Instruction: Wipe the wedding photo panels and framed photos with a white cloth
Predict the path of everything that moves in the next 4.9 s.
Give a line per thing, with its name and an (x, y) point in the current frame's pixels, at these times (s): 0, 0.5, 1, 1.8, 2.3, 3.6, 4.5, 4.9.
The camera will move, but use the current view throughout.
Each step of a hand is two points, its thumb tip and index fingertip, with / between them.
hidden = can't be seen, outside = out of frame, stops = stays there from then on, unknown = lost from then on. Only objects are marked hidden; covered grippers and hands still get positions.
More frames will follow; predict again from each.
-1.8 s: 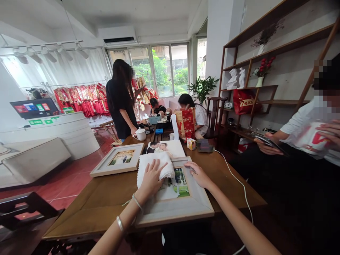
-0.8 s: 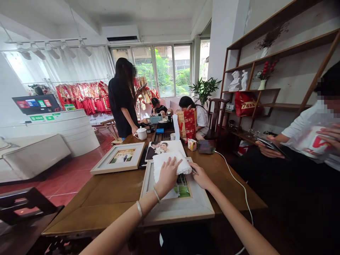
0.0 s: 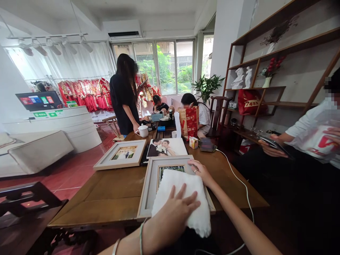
white cloth: (182, 200) (155, 191) (150, 163) (154, 184) (156, 172) (177, 175) (174, 164) (178, 170)
left hand: (184, 217)/(203, 204) (154, 198)/(173, 188) (149, 172)/(163, 162) (148, 204)/(162, 181) (153, 187)/(170, 171) (177, 191)/(190, 176) (176, 171)/(187, 160) (178, 180)/(194, 170)
right hand: (192, 167)/(186, 164) (192, 168)/(186, 164) (193, 168)/(186, 164) (193, 169)/(186, 164) (194, 168)/(186, 164) (194, 168)/(187, 164) (194, 169)/(192, 155) (194, 168)/(190, 157)

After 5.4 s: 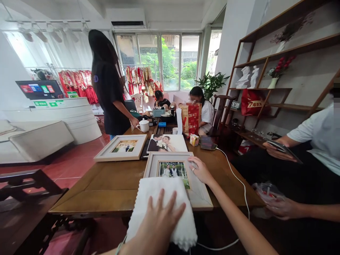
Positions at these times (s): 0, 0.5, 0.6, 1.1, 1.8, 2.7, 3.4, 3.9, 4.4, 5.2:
white cloth: (162, 210) (159, 165) (158, 164) (146, 186) (151, 155) (152, 172) (162, 162) (158, 197) (169, 166) (185, 199)
left hand: (164, 224)/(185, 204) (156, 177)/(169, 161) (155, 173)/(169, 160) (141, 203)/(164, 183) (149, 166)/(159, 153) (151, 188)/(164, 169) (161, 173)/(174, 159) (152, 221)/(177, 191) (166, 179)/(182, 165) (186, 225)/(204, 199)

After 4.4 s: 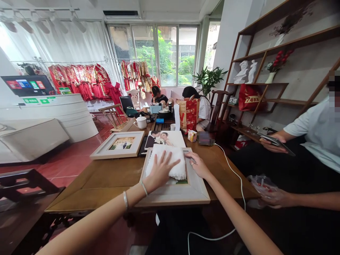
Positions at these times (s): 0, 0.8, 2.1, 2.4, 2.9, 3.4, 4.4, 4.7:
white cloth: (167, 162) (184, 194) (179, 184) (157, 196) (153, 154) (146, 185) (155, 162) (150, 192)
left hand: (165, 175)/(180, 160) (185, 219)/(202, 193) (176, 202)/(194, 184) (158, 210)/(177, 190) (152, 162)/(165, 153) (142, 205)/(164, 185) (153, 176)/(168, 162) (144, 216)/(168, 186)

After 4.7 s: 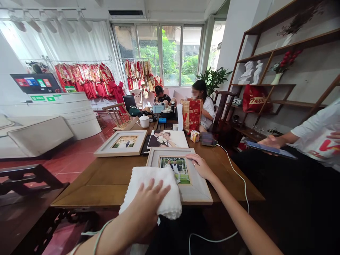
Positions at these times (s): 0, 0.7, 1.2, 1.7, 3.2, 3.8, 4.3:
white cloth: (152, 191) (166, 158) (172, 197) (169, 157) (170, 159) (157, 171) (152, 170)
left hand: (147, 214)/(170, 186) (168, 168)/(179, 154) (170, 218)/(191, 193) (171, 164)/(180, 152) (175, 166)/(181, 156) (158, 180)/(172, 176) (147, 184)/(167, 169)

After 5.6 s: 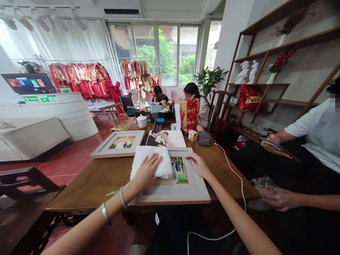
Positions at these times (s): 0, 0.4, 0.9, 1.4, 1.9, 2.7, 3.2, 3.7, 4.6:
white cloth: (152, 162) (160, 155) (156, 191) (158, 183) (163, 156) (172, 193) (155, 174) (175, 158) (123, 180)
left hand: (149, 178)/(161, 158) (158, 167)/(169, 153) (152, 217)/(171, 186) (155, 204)/(171, 176) (165, 166)/(171, 151) (167, 217)/(190, 192) (152, 185)/(170, 171) (173, 170)/(187, 158) (118, 195)/(139, 172)
right hand: (191, 161)/(185, 159) (191, 161)/(185, 159) (191, 161)/(185, 159) (191, 161)/(184, 159) (192, 162)/(184, 159) (191, 161)/(185, 160) (191, 161)/(185, 160) (193, 161)/(190, 160) (193, 166)/(193, 162)

